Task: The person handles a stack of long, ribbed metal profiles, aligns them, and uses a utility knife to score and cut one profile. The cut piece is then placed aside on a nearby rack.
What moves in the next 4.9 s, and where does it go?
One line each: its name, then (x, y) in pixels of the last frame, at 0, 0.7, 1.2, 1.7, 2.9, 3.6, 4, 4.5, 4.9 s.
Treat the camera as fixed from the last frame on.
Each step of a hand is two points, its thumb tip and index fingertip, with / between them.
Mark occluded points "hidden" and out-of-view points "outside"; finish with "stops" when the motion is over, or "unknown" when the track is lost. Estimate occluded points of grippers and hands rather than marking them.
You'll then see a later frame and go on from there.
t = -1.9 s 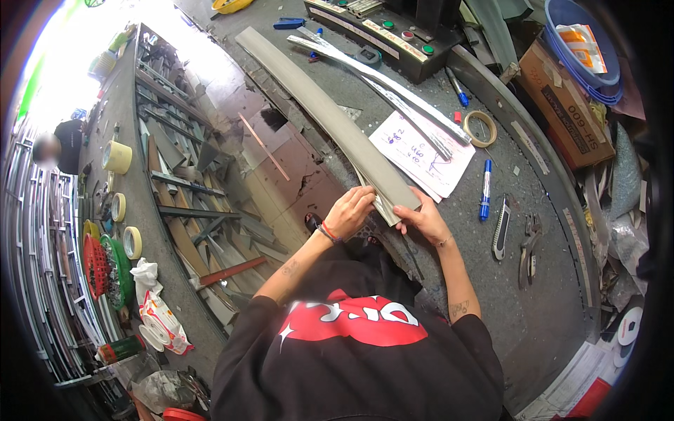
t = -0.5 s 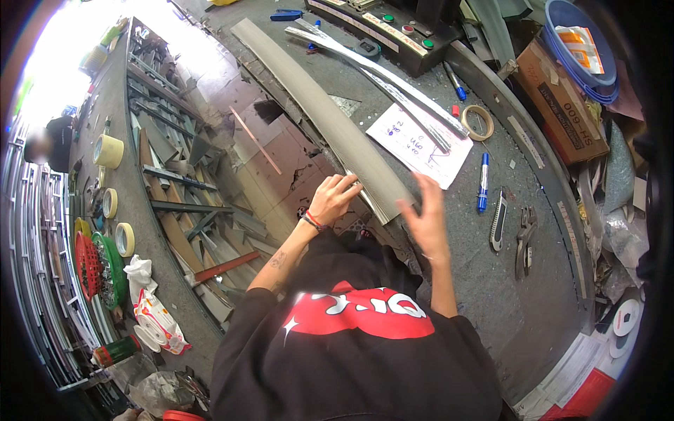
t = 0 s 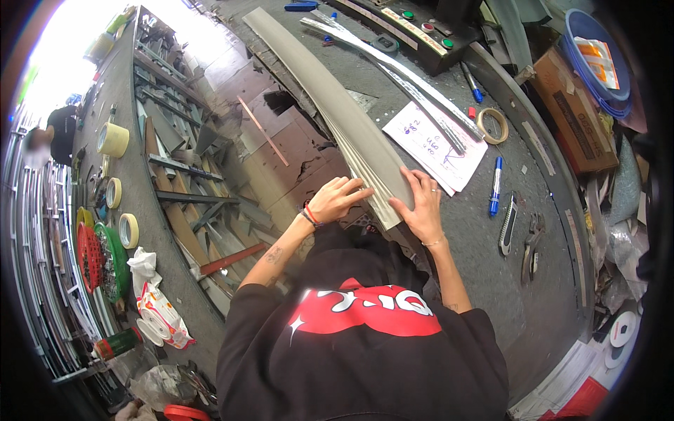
long beige pleated strip stack: (337, 107) (339, 109) (337, 113) (331, 102) (308, 81) (311, 89) (309, 94) (317, 93) (282, 81)
left hand: (350, 200)/(372, 190) (366, 207)/(372, 201) (356, 214)/(359, 209) (359, 190)/(367, 180) (332, 159)/(339, 148) (337, 168)/(338, 159) (348, 194)/(350, 189) (346, 193)/(345, 191) (346, 186)/(343, 180)
right hand: (391, 202)/(405, 169) (389, 201)/(404, 169) (394, 198)/(405, 169) (390, 191)/(410, 159) (375, 157)/(371, 127) (371, 164)/(374, 125) (360, 173)/(362, 133) (372, 170)/(372, 133) (359, 168)/(358, 135)

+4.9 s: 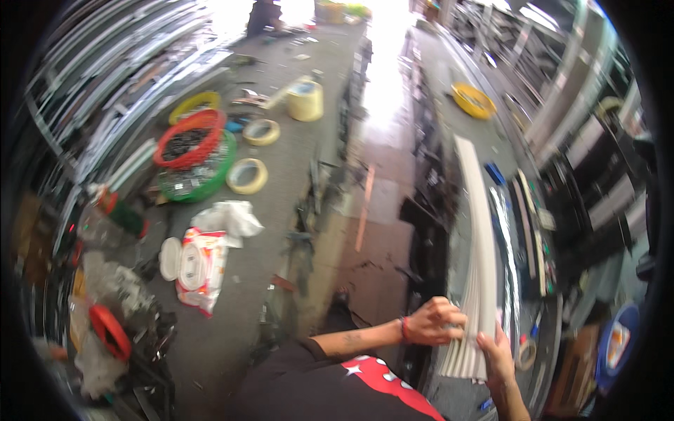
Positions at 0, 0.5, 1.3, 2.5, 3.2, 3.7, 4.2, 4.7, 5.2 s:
long beige pleated strip stack: (481, 247) (486, 261) (491, 264) (483, 244) (445, 246) (350, 126) (367, 47) (351, 19) (328, 20)
left hand: (449, 335)/(458, 334) (455, 332)/(451, 329) (457, 330)/(474, 323) (459, 322)/(455, 321) (407, 318)/(393, 305) (334, 251)/(328, 246) (383, 78)/(383, 73) (367, 35)/(368, 29) (339, 33)/(340, 28)
right hand: (479, 337)/(482, 315) (489, 326)/(488, 307) (486, 328)/(486, 306) (487, 317)/(483, 300) (458, 256)/(442, 248) (345, 149)/(340, 137) (367, 51)/(363, 54) (352, 22)/(349, 29) (335, 25)/(333, 30)

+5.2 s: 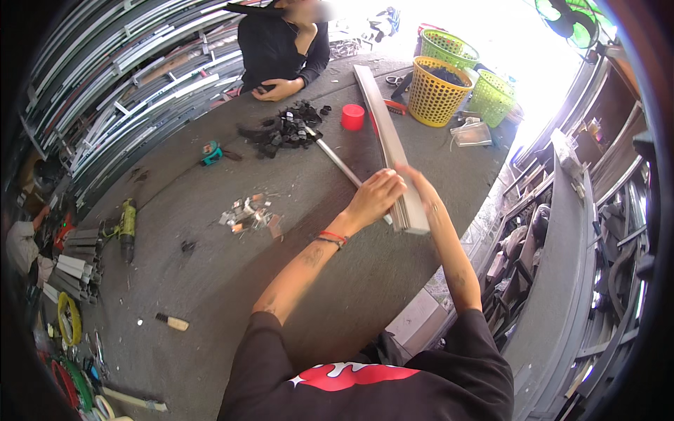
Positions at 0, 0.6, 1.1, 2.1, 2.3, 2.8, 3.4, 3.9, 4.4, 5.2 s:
long beige pleated strip stack: (388, 137) (404, 154) (402, 150) (412, 153) (411, 152) (399, 134) (403, 145) (403, 143) (403, 143) (397, 138)
left hand: (393, 198)/(398, 191) (395, 218)/(397, 214) (401, 219)/(408, 213) (402, 217)/(407, 214) (403, 219)/(408, 215) (406, 206)/(406, 201) (401, 211)/(405, 206) (398, 210)/(400, 206) (396, 203)/(408, 197) (391, 203)/(398, 193)
right hand: (399, 164)/(389, 174) (420, 219)/(415, 210) (418, 212)/(414, 205) (438, 212)/(435, 202) (437, 213)/(436, 204) (433, 205)/(426, 200) (433, 203)/(428, 198) (430, 206)/(425, 201) (418, 199)/(415, 189) (417, 197)/(409, 190)

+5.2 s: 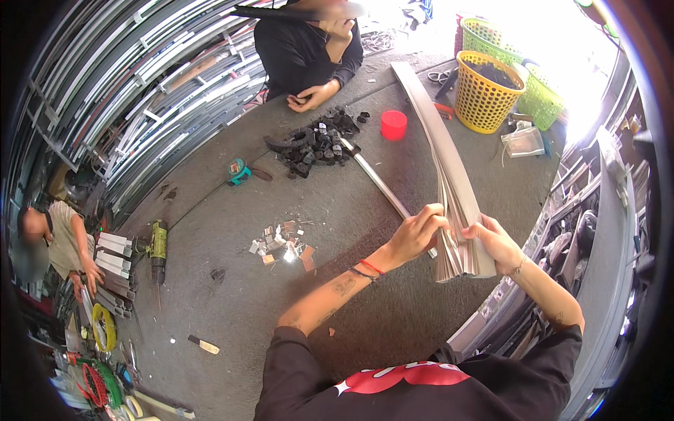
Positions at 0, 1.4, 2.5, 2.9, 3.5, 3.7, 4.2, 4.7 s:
long beige pleated strip stack: (444, 158) (443, 163) (455, 171) (455, 176) (447, 169) (448, 170) (453, 171) (450, 175)
left hand: (435, 232)/(444, 225) (437, 223)/(446, 216) (459, 248)/(470, 242) (444, 250)/(450, 245) (387, 252)/(400, 244) (378, 255)/(398, 248) (458, 227)/(445, 227) (456, 247)/(446, 239)
right hand: (464, 232)/(457, 218) (457, 217)/(449, 201) (469, 228)/(460, 218) (478, 228)/(471, 215) (498, 226)/(488, 214) (502, 225)/(492, 212) (477, 229)/(463, 220) (481, 233)/(471, 223)

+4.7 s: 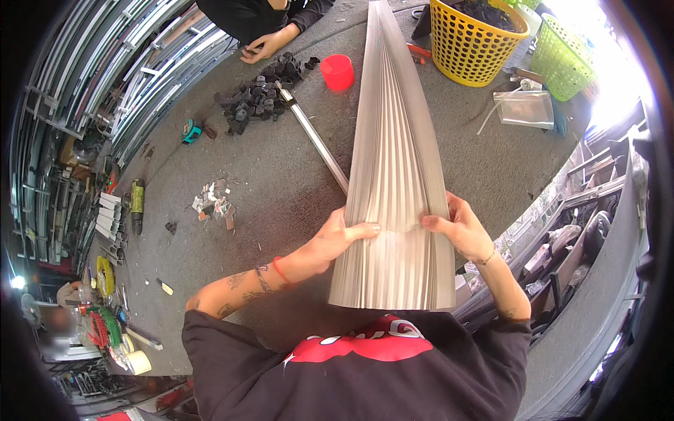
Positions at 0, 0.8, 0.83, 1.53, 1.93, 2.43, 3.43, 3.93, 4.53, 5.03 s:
long beige pleated strip stack: (393, 137) (402, 148) (404, 149) (409, 165) (410, 169) (410, 170) (401, 165) (400, 169) (397, 169) (394, 166)
left hand: (378, 231)/(380, 215) (375, 236)/(389, 227) (375, 236)/(387, 221) (405, 280)/(409, 276) (382, 279)/(368, 281) (384, 278)/(394, 283) (387, 286)/(396, 282) (356, 269)/(370, 268) (350, 273)/(353, 271) (340, 267)/(347, 262)
right hand: (422, 220)/(421, 201) (416, 230)/(414, 207) (414, 238)/(412, 214) (420, 286)/(415, 259) (438, 285)/(432, 282) (439, 285)/(431, 277) (396, 294)/(399, 265) (425, 284)/(428, 264) (421, 286)/(421, 256) (398, 272)/(402, 252)

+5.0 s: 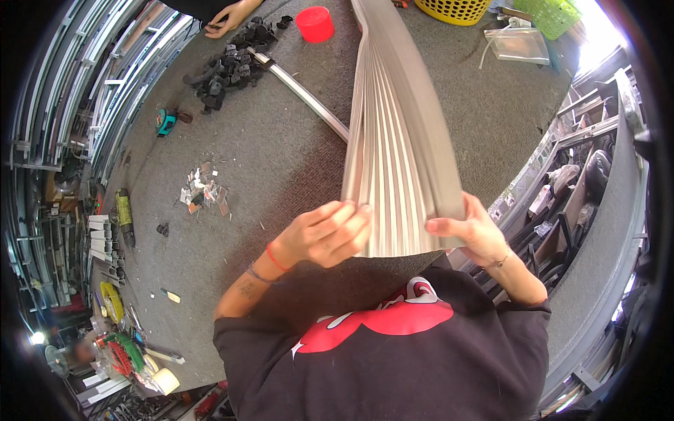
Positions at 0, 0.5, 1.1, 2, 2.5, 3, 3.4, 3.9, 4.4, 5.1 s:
long beige pleated strip stack: (400, 107) (414, 101) (421, 106) (413, 107) (416, 105) (392, 87) stops
left hand: (359, 231)/(366, 224) (345, 224)/(350, 220) (392, 234)/(400, 231) (375, 245)/(376, 240) (371, 227)/(379, 220) (390, 199)/(400, 186) (393, 207)/(399, 196) (370, 206)/(375, 206) (382, 215)/(393, 204) (380, 210)/(400, 206)
right hand: (426, 225)/(423, 202) (464, 211)/(456, 185) (434, 221)/(424, 203) (440, 223)/(432, 212) (440, 220)/(428, 205) (406, 207)/(399, 179) (415, 205)/(403, 178) (421, 201)/(416, 175) stops

